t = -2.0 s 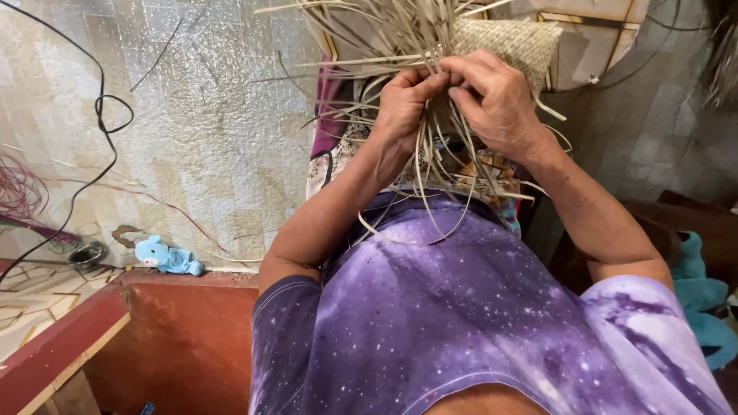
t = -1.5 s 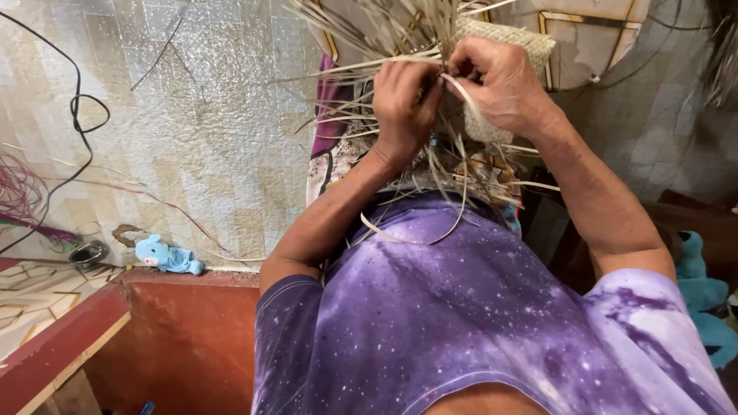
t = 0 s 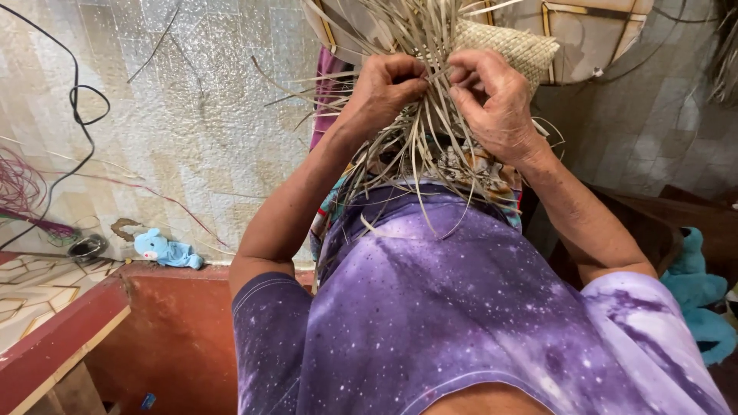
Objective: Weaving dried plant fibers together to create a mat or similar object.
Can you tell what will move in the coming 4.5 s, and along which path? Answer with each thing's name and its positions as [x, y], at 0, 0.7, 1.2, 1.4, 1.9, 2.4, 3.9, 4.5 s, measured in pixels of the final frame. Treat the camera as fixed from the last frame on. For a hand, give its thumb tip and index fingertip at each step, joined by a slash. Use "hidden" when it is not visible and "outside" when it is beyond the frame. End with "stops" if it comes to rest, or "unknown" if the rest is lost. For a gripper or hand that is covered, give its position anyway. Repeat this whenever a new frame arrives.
left hand: [427, 85]/[430, 89] [435, 72]/[429, 75] [432, 72]/[435, 87] [437, 75]/[435, 88] [445, 88]/[442, 99] [439, 75]/[441, 71] [439, 77]/[429, 87] [445, 82]/[426, 99]
right hand: [457, 86]/[448, 63] [433, 61]/[444, 68] [433, 89]/[441, 90] [455, 85]/[444, 70] [425, 30]/[428, 48] [446, 53]/[441, 49] [446, 71]/[449, 78] [452, 63]/[446, 65]

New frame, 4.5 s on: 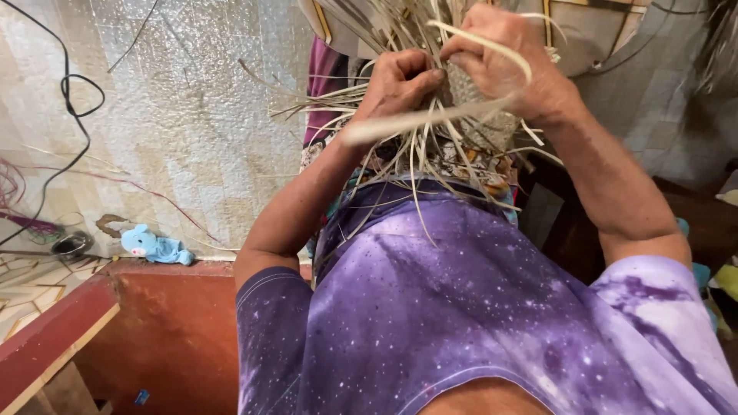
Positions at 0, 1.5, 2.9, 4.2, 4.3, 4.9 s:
left hand: [444, 75]/[424, 93] [447, 82]/[436, 64] [458, 70]/[436, 87] [435, 75]/[432, 82] [438, 75]/[430, 76] [444, 71]/[436, 91]
right hand: [451, 55]/[445, 57] [490, 43]/outside [481, 55]/[486, 5] [434, 56]/[446, 63] [437, 53]/[452, 62] [456, 82]/[436, 79]

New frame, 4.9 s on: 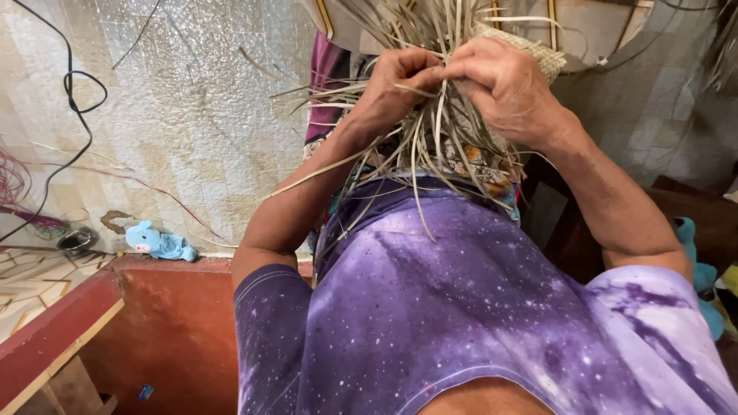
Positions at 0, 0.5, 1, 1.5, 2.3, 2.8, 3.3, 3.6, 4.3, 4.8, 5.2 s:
partly woven straw mat with loose fiber strands: [459, 85] [463, 86] [462, 87] [464, 86] [466, 86] [462, 85] [470, 78] [473, 79] [462, 78] [469, 73] [459, 82]
left hand: [446, 67]/[439, 86] [444, 73]/[445, 82] [441, 74]/[439, 89] [453, 72]/[432, 87] [454, 77]/[448, 87] [449, 73]/[440, 86] [450, 65]/[436, 78] [456, 70]/[445, 68] [447, 71]/[444, 61] [450, 51]/[418, 76] [440, 77]/[433, 90]
right hand: [459, 78]/[438, 74] [442, 47]/[446, 58] [449, 55]/[453, 56] [474, 77]/[469, 77] [444, 25]/[452, 28] [456, 77]/[473, 89] [450, 148]/[451, 163] [465, 174]/[458, 190] [456, 77]/[441, 59] [419, 136]/[401, 118] [474, 58]/[475, 21]

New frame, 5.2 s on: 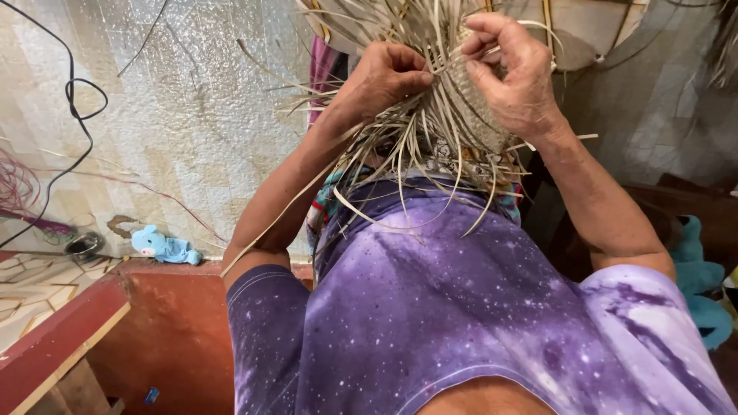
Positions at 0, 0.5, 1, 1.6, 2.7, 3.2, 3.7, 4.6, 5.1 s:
left hand: [436, 78]/[430, 91] [433, 89]/[431, 91] [443, 83]/[430, 94] [441, 75]/[444, 79] [429, 83]/[426, 88] [436, 72]/[439, 85] [445, 72]/[447, 74] [439, 75]/[430, 83] [442, 74]/[437, 80]
right hand: [470, 59]/[469, 22] [435, 70]/[433, 53] [438, 67]/[430, 71] [435, 50]/[441, 54] [439, 28]/[432, 38] [436, 65]/[440, 48] [445, 65]/[449, 57] [428, 34]/[435, 42] [459, 54]/[448, 54]

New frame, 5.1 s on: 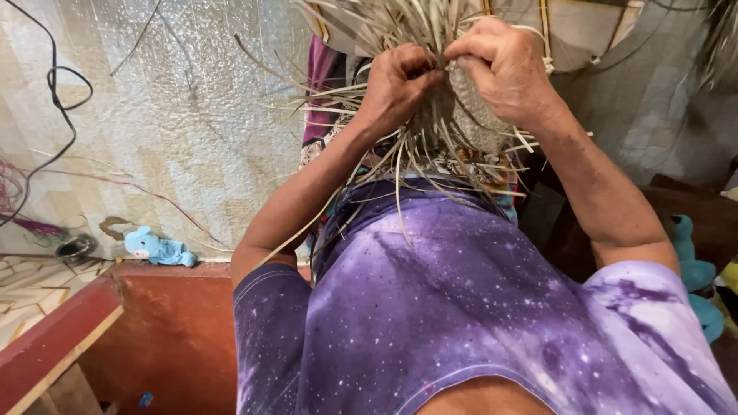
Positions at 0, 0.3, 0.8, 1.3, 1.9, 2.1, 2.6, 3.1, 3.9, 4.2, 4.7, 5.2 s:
left hand: [441, 74]/[435, 80] [440, 69]/[434, 83] [446, 72]/[425, 86] [450, 69]/[438, 65] [433, 69]/[425, 77] [443, 66]/[428, 79] [432, 73]/[416, 91] [432, 81]/[421, 90] [433, 76]/[434, 80] [443, 72]/[438, 84] [441, 70]/[438, 75] [445, 75]/[441, 88]
right hand: [458, 54]/[447, 54] [450, 102]/[456, 100] [489, 146]/[467, 176] [464, 78]/[449, 56] [433, 88]/[446, 96] [404, 154]/[396, 145] [444, 136]/[440, 129] [429, 68]/[426, 49] [428, 70]/[446, 74] [449, 80]/[448, 69] [437, 58]/[438, 65] [455, 37]/[447, 48]

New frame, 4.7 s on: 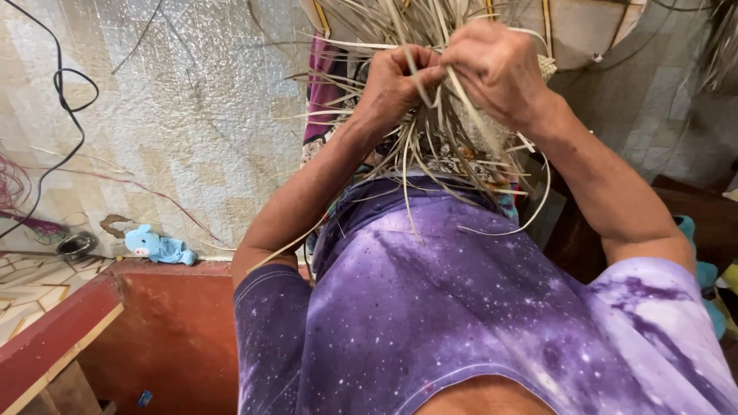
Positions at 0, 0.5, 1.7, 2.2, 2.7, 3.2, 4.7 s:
left hand: [444, 70]/[440, 74] [447, 75]/[443, 87] [450, 78]/[445, 89] [450, 67]/[444, 81] [451, 66]/[428, 86] [456, 66]/[434, 80] [432, 72]/[428, 82]
right hand: [439, 57]/[440, 65] [458, 37]/[450, 47] [434, 24]/[447, 31] [440, 57]/[450, 53] [464, 91]/[460, 97] [440, 155]/[436, 161] [456, 89]/[461, 40]

